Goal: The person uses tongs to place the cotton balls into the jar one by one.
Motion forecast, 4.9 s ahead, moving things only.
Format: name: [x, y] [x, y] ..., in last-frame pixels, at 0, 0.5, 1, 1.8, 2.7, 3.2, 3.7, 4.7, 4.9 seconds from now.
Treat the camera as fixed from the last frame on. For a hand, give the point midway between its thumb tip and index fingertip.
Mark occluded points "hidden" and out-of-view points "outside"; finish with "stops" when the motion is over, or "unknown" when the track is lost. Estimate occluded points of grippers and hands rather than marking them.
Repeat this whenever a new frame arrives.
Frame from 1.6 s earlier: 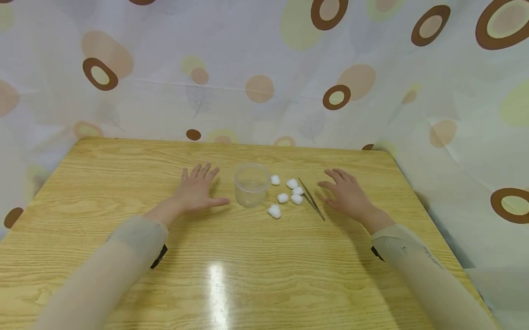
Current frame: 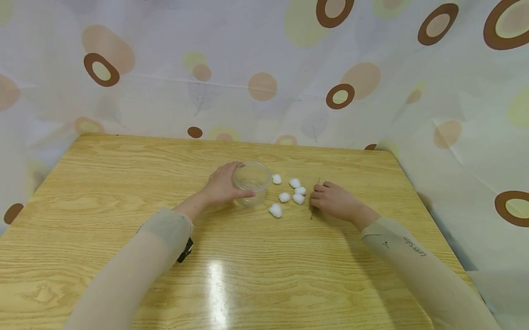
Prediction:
metal tweezers: [315, 199] [314, 198] [327, 179] [338, 168] [332, 179] [326, 180] [330, 181] [337, 166] [336, 163]
white cotton ball: [300, 191] [300, 191] [300, 191] [300, 191] [300, 191] [298, 190] [299, 189] [303, 174] [302, 171]
right hand: [321, 202] [323, 197] [329, 180] [343, 167] [340, 176] [335, 177] [338, 177] [346, 163] [346, 160]

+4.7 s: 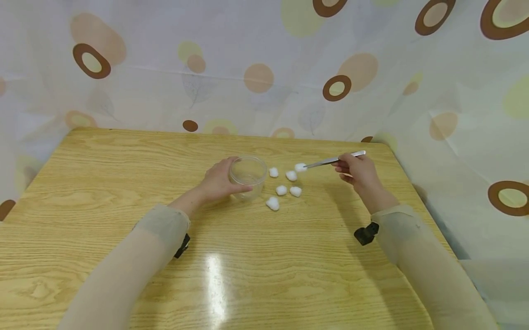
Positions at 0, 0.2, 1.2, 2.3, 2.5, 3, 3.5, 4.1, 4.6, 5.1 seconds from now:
metal tweezers: [334, 159] [333, 156] [310, 166] [313, 164] [316, 161] [325, 152] [324, 140] [297, 137] [274, 150] [273, 152]
white cotton ball: [300, 168] [298, 165] [281, 176] stops
white cotton ball: [281, 190] [281, 190] [281, 190] [284, 175] [288, 173] [294, 161] [292, 149] [266, 148] [247, 164] [246, 167]
right hand: [343, 156] [342, 153] [318, 162] [322, 161] [326, 158] [333, 149] [333, 138] [308, 135] [285, 145] [282, 147]

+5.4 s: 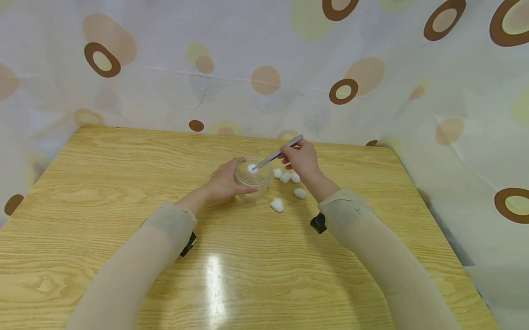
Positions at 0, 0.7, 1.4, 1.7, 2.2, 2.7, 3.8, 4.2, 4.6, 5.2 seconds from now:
metal tweezers: [278, 153] [279, 148] [287, 143] [308, 141] [329, 158] [327, 171] [320, 180] [322, 178] [326, 174] [330, 170]
white cotton ball: [252, 169] [254, 165] [245, 196] stops
white cotton ball: [300, 193] [300, 193] [300, 193] [300, 193] [300, 193] [300, 193] [298, 193] [298, 188] [300, 184] [302, 177]
right hand: [287, 148] [288, 146] [297, 141] [316, 139] [337, 155] [335, 168] [327, 175] [332, 172] [335, 170] [339, 166]

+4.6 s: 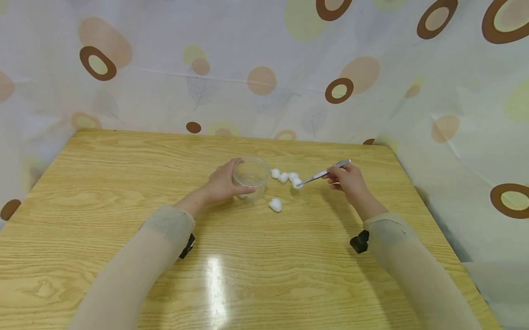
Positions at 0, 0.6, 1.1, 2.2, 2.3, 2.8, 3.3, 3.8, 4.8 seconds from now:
metal tweezers: [323, 173] [327, 169] [326, 161] [307, 140] [303, 138] [284, 145] [288, 144] [314, 153] [319, 161]
white cotton ball: [298, 183] [299, 176] [297, 166] [276, 148] [273, 147] [254, 157] [261, 184] stops
right hand: [332, 169] [335, 165] [335, 157] [317, 138] [314, 136] [295, 140] [299, 140] [322, 149] [328, 157]

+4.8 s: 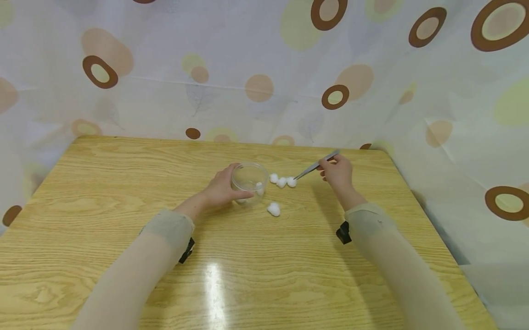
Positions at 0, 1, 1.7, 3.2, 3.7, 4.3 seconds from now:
metal tweezers: [317, 165] [310, 168] [312, 169] [325, 163] [322, 156] [310, 148]
white cotton ball: [292, 182] [291, 182] [292, 182] [297, 172] [292, 165] [278, 157]
right hand: [325, 161] [315, 166] [317, 171] [327, 162] [326, 156] [314, 147]

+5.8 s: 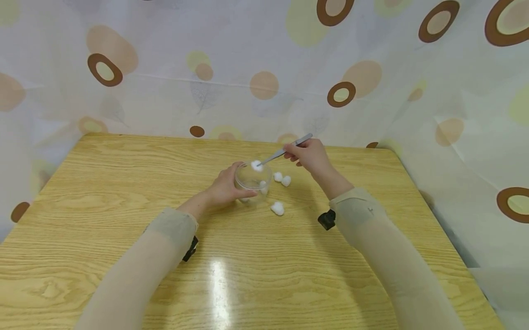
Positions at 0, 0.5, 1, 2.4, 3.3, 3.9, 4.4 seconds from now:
metal tweezers: [284, 150] [288, 151] [309, 152] [316, 163] [303, 168] [309, 168] [317, 165]
white cotton ball: [257, 166] [253, 183] stops
right hand: [290, 150] [294, 150] [313, 152] [320, 163] [309, 168] [313, 167] [321, 164]

